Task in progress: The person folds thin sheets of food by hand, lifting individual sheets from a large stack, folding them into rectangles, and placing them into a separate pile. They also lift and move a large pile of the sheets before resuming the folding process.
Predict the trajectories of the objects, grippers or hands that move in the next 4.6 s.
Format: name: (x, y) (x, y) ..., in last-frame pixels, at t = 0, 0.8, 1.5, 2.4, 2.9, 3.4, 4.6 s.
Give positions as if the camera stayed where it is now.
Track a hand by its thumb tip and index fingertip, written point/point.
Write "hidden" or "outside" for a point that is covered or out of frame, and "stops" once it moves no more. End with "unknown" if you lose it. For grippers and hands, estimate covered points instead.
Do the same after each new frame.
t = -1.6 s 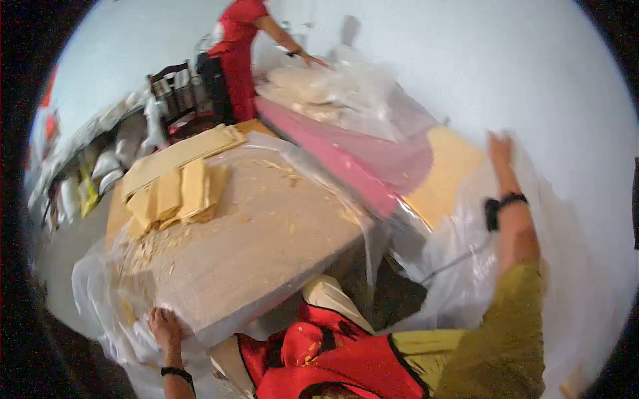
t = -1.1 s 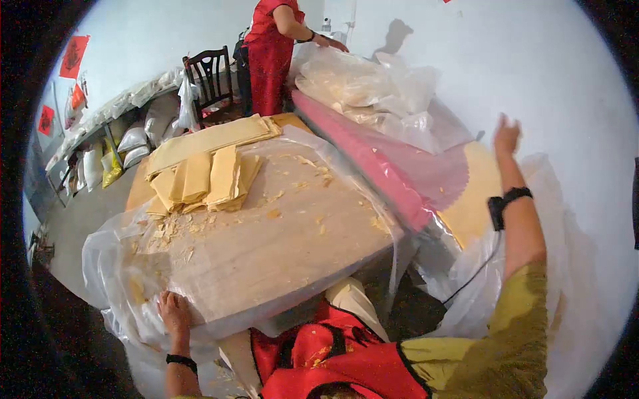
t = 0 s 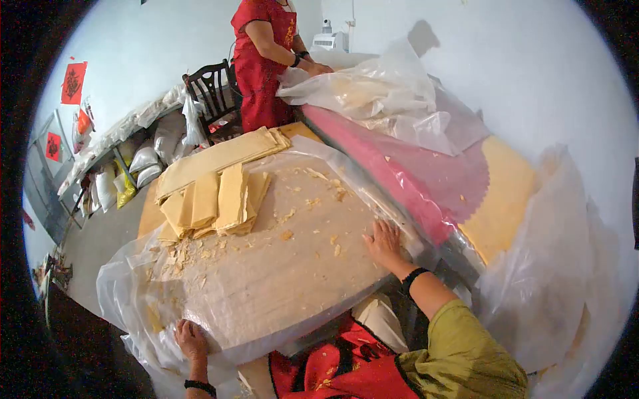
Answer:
left hand: (194, 327)/(190, 324) (194, 327)/(190, 324) (194, 328)/(190, 325) (194, 327)/(190, 324) (194, 327)/(189, 324) (194, 327)/(189, 324) (220, 331)/(221, 328)
right hand: (367, 237)/(376, 222) (369, 238)/(376, 225) (368, 238)/(376, 228) (368, 238)/(376, 227) (369, 238)/(376, 227) (368, 238)/(375, 227) (350, 271)/(349, 259)

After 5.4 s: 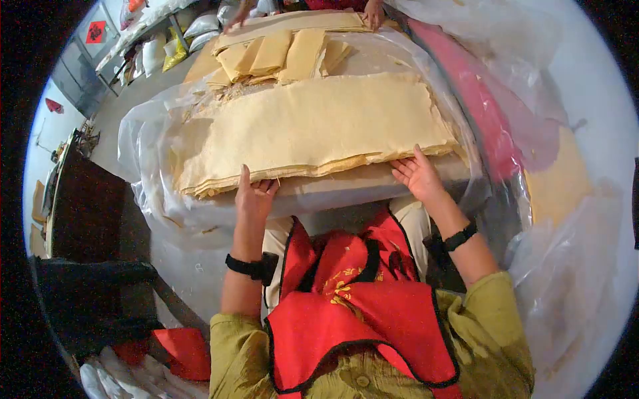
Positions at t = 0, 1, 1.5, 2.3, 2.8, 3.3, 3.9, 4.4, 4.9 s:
large stack of long yellow food sheets: (319, 132) (307, 148) stops
thin pale yellow food sheet: (319, 122) (330, 139) (328, 133) (331, 126) (330, 127) (329, 127) (314, 134) (307, 139) (294, 135)
left hand: (244, 167)/(255, 165) (294, 180)/(301, 183) (380, 148)/(371, 140) (393, 144)/(389, 145) (398, 113)/(396, 117) (397, 117)/(391, 120) (287, 174)/(289, 176) (290, 187)/(296, 192) (360, 176)/(357, 157)
right hand: (416, 147)/(402, 151) (434, 157)/(431, 153) (440, 131)/(436, 127) (418, 111)/(424, 113) (408, 106)/(404, 119) (407, 120)/(409, 124) (441, 134)/(446, 127) (348, 146)/(355, 147) (336, 125)/(336, 126)

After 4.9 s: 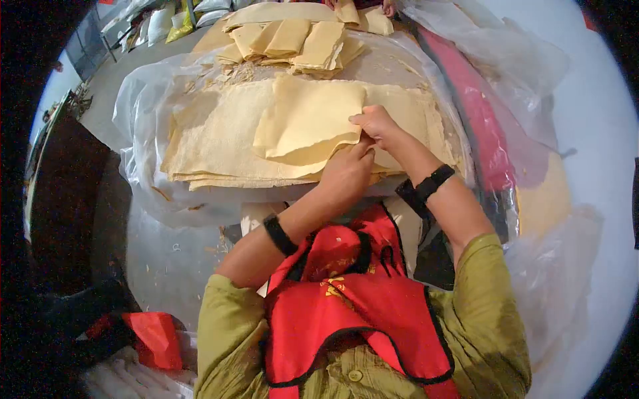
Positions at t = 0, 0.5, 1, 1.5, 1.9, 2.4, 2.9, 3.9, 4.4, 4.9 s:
thin pale yellow food sheet: (310, 120) (311, 115) (318, 68) (347, 97) (344, 132) (382, 138) outside (396, 118) (387, 115) (360, 113)
thin yellow food sheet: hidden hidden hidden hidden (240, 143) (250, 125) stops
left hand: (373, 169)/(373, 150) (366, 155)/(354, 141) (364, 149)/(348, 127) (347, 211)/(345, 197) (244, 182)/(257, 188) (166, 157)/(167, 156) (340, 147)/(400, 160) (367, 150)/(383, 123) (370, 141)/(369, 134) (343, 120)/(346, 126)
right hand: (349, 117)/(349, 118) (347, 84)/(345, 86) outside (481, 47)/(468, 41) (466, 132)/(455, 131) (456, 112)/(451, 110) outside (406, 141)/(405, 137) (395, 119)/(396, 125) (357, 112)/(361, 99)

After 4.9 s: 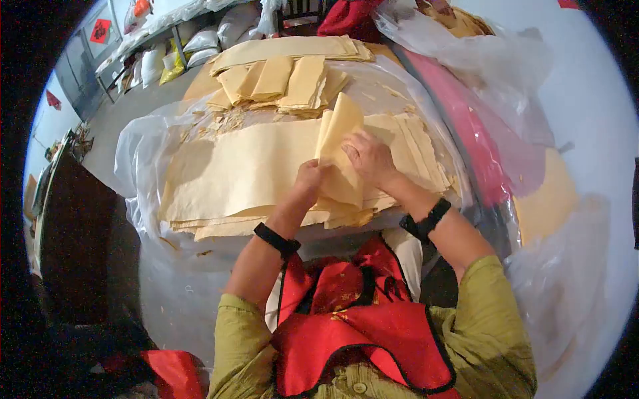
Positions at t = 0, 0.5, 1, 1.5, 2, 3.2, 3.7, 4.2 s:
thin pale yellow food sheet: (341, 160) (337, 168) (334, 174) (343, 173) (339, 168) (369, 79) (371, 91) (371, 91)
left hand: (330, 163)/(335, 167) (319, 187)/(319, 172) (319, 195)/(319, 182) (319, 185)/(317, 166) (318, 184)/(312, 168) (288, 181)/(296, 180) (228, 211)/(230, 206) (190, 201)/(199, 200)
right hand: (342, 154)/(345, 139) (322, 171)/(315, 144) (305, 166)/(298, 137) (312, 158)/(314, 128) (318, 147)/(325, 120) (386, 100)/(377, 106) (282, 201)/(280, 172) (275, 198)/(276, 196)

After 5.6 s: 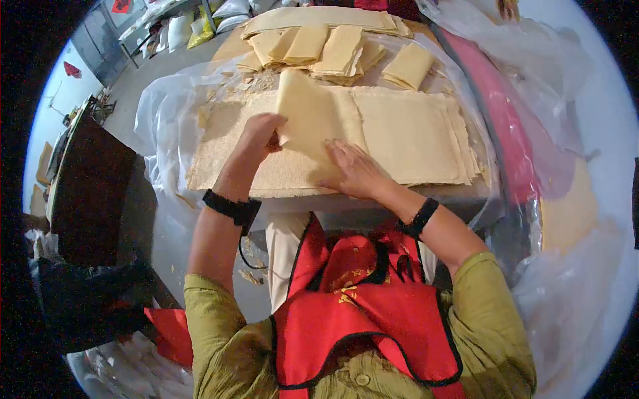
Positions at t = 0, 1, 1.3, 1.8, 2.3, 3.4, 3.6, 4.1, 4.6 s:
thin yellow food sheet: (318, 120) (353, 92) (356, 138) (256, 146) (218, 132) (351, 139) (348, 143) (341, 142) (340, 145)
left hand: (284, 118)/(283, 125) (317, 136)/(345, 128) (343, 162)/(351, 158) (276, 258)/(264, 231) (236, 232)/(223, 211) (318, 192)/(318, 164) (316, 195)/(314, 164) (314, 195)/(302, 160) (304, 212)/(310, 186)
right hand: (324, 175)/(331, 146) (377, 122)/(371, 113) (383, 150)/(376, 144) (355, 206)/(336, 195) (330, 191)/(307, 180) (406, 144)/(415, 120) (408, 133)/(417, 111) (384, 110)/(386, 105) (388, 122)/(386, 116)

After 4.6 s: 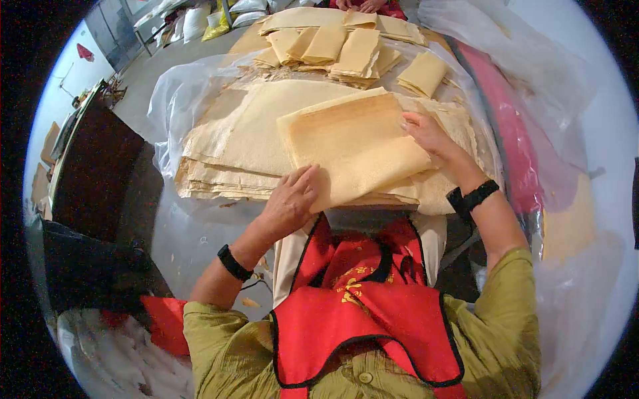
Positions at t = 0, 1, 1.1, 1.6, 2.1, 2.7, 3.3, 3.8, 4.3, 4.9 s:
thin yellow food sheet: (354, 145) (315, 121) (315, 122) (313, 124) (316, 121) (390, 67) (417, 70) stops
yellow food sheet with browned edge: (447, 130) (447, 130) (447, 130) (447, 130) (447, 130) (447, 130) (428, 134) (430, 152) (422, 144) (433, 148)
left hand: (315, 208)/(323, 182) (284, 141)/(296, 141) (283, 142)/(294, 144) (290, 148)/(282, 125) (296, 148)/(290, 133) (329, 166)/(328, 143) (388, 177)/(387, 153) (382, 139)/(388, 131) (385, 139)/(387, 132) (406, 129)/(399, 130)
right hand: (402, 126)/(400, 120) (325, 121)/(331, 90) (316, 122)/(325, 91) (304, 133)/(314, 101) (328, 108)/(348, 82) (398, 86)/(401, 82) (432, 166)/(434, 140) (448, 165)/(453, 145) (434, 148)/(433, 139) (444, 157)/(443, 149)

